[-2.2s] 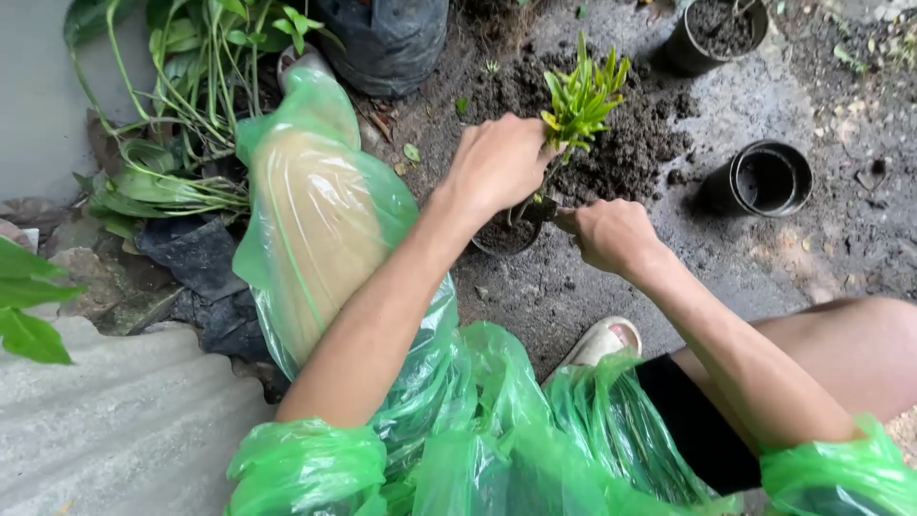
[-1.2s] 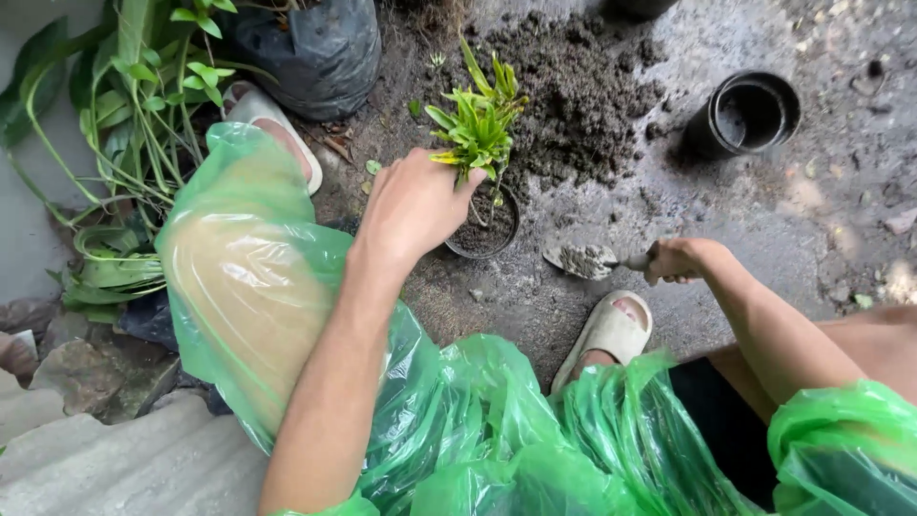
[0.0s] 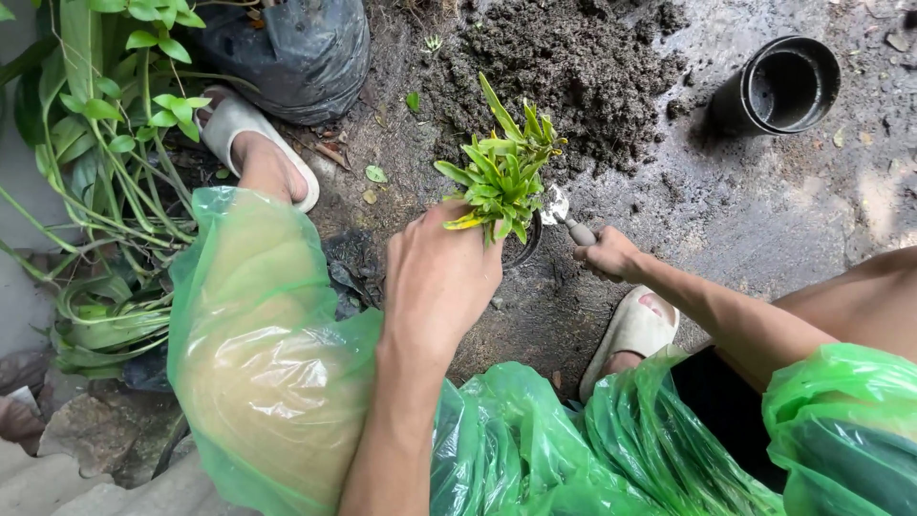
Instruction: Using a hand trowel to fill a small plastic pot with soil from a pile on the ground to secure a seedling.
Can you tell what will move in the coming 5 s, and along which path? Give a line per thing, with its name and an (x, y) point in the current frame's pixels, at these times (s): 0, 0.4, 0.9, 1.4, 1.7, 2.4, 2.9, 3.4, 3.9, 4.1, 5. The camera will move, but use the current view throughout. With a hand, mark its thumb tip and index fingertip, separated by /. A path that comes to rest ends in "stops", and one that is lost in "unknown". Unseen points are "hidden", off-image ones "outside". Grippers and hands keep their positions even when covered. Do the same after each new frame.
hand trowel with gray handle: (569, 224) (595, 230) (575, 225) (595, 239) (596, 255) (568, 235) (586, 221) (573, 229) (570, 226) (574, 225) (580, 233)
green leafy seedling: (503, 182) (516, 190) (525, 190) (519, 183) (523, 175) (522, 180) (531, 180) (527, 185) (529, 184) (534, 191) (528, 193)
left hand: (485, 221)/(490, 226) (485, 231)/(489, 237) (498, 236)/(499, 237) (494, 229)/(495, 240) (498, 223)/(497, 249) (508, 224)/(498, 253) (522, 222)/(502, 245) (528, 230)/(510, 240) (527, 230)/(509, 235) (528, 233)/(510, 236) (523, 238)/(502, 234)
right hand: (580, 256)/(585, 260) (594, 264)/(602, 270) (565, 249)/(569, 254) (589, 273)/(594, 277) (596, 299)/(609, 288) (578, 238)/(582, 227) (650, 215)/(642, 231) (613, 233)/(609, 241) (606, 230)/(605, 236) (616, 229)/(614, 236) (609, 233)/(605, 239)

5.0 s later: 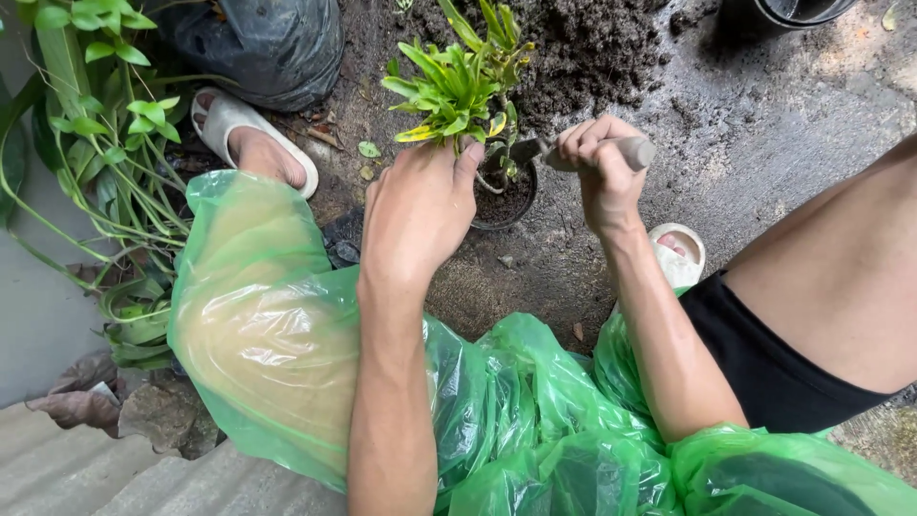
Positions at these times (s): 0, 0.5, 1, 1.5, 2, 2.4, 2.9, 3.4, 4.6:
hand trowel with gray handle: (555, 155) (557, 159) (545, 149) (542, 153) (549, 143) (544, 150) (537, 155) (530, 157) (545, 148)
right hand: (584, 149)/(581, 156) (578, 148)/(573, 157) (568, 145)/(566, 153) (553, 145)/(556, 157) (567, 140)/(563, 149) (551, 148)/(550, 157) (543, 151)/(543, 162) (537, 154)/(536, 165) (551, 135)/(550, 150)

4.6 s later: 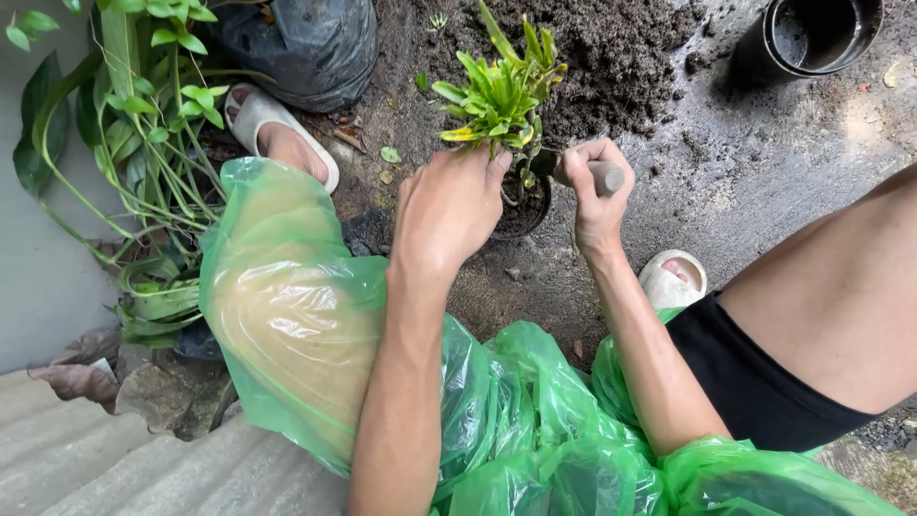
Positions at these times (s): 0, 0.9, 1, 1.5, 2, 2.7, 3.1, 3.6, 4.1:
right hand: (570, 156)/(568, 170) (597, 144)/(575, 150) (589, 148)/(566, 150) (605, 147)/(571, 140) (568, 157)/(562, 151) (571, 149)/(567, 140) (589, 147)/(584, 140) (597, 158)/(579, 167) (657, 141)/(612, 151)

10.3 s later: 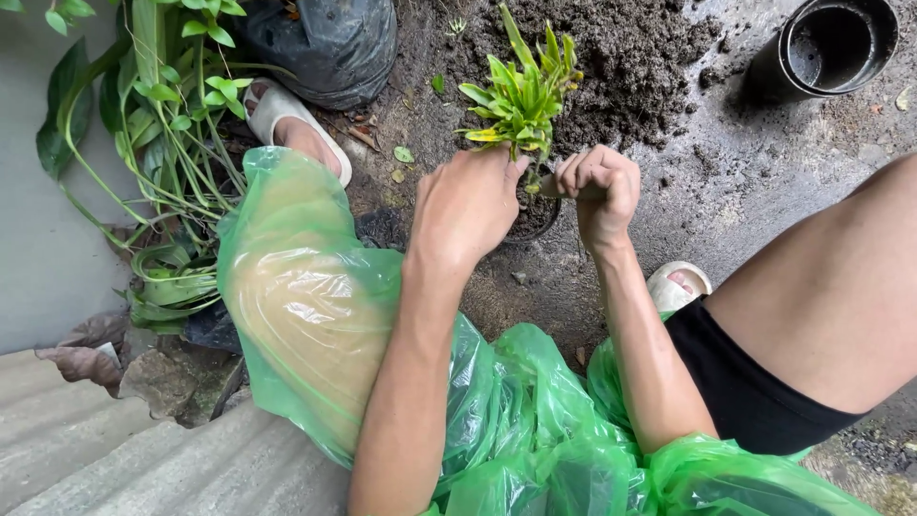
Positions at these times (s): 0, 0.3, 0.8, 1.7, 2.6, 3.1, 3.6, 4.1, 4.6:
hand trowel with gray handle: (552, 185) (551, 184) (556, 183) (550, 180) (551, 179) (554, 177) (553, 185) (593, 168) (600, 228)
green leafy seedling: (523, 109) (523, 108) (521, 104) (539, 92) (549, 91) (549, 92) (547, 92) (528, 96) (518, 57)
left hand: (509, 159)/(507, 174) (511, 160)/(508, 176) (509, 153)/(506, 166) (513, 140)/(514, 153) (511, 133)/(518, 166) (516, 134)/(518, 169) (516, 139)/(521, 166) (508, 151)/(511, 164) (505, 85)/(501, 94)
right hand: (586, 175)/(574, 189) (586, 176)/(572, 189) (578, 175)/(564, 185) (580, 170)/(567, 182) (575, 172)/(565, 184) (581, 173)/(570, 186) (575, 175)/(565, 186) (670, 144)/(647, 164) (669, 225)/(661, 244)

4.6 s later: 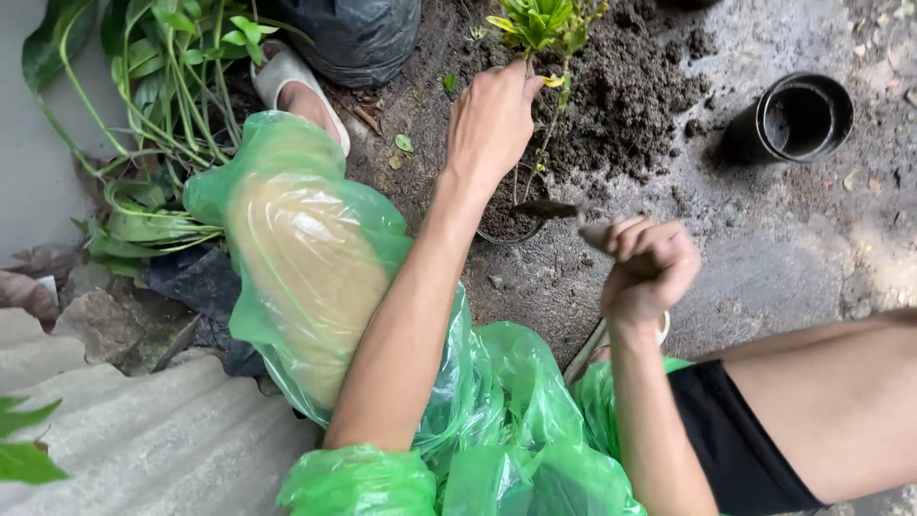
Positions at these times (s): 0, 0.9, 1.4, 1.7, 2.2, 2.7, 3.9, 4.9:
hand trowel with gray handle: (590, 229) (486, 257) (479, 247) (583, 194) outside (603, 46) (857, 27) (857, 27)
green leafy seedling: (545, 64) (574, 47) (583, 53) (582, 67) (577, 117) (570, 102) (487, 44) (485, 69)
left hand: (531, 81)/(525, 89) (534, 96)/(524, 107) (540, 110)/(536, 111) (527, 123)/(529, 127) (519, 161)/(525, 158) (520, 174)/(522, 169) (449, 173)/(433, 177) (471, 147)/(463, 166)
right hand: (654, 236)/(643, 253) (537, 231)/(525, 236) (528, 220)/(516, 230) (669, 177)/(661, 190) outside/(737, 0) (604, 49)/(610, 50) (537, 207)/(543, 196) (546, 191)/(536, 195)

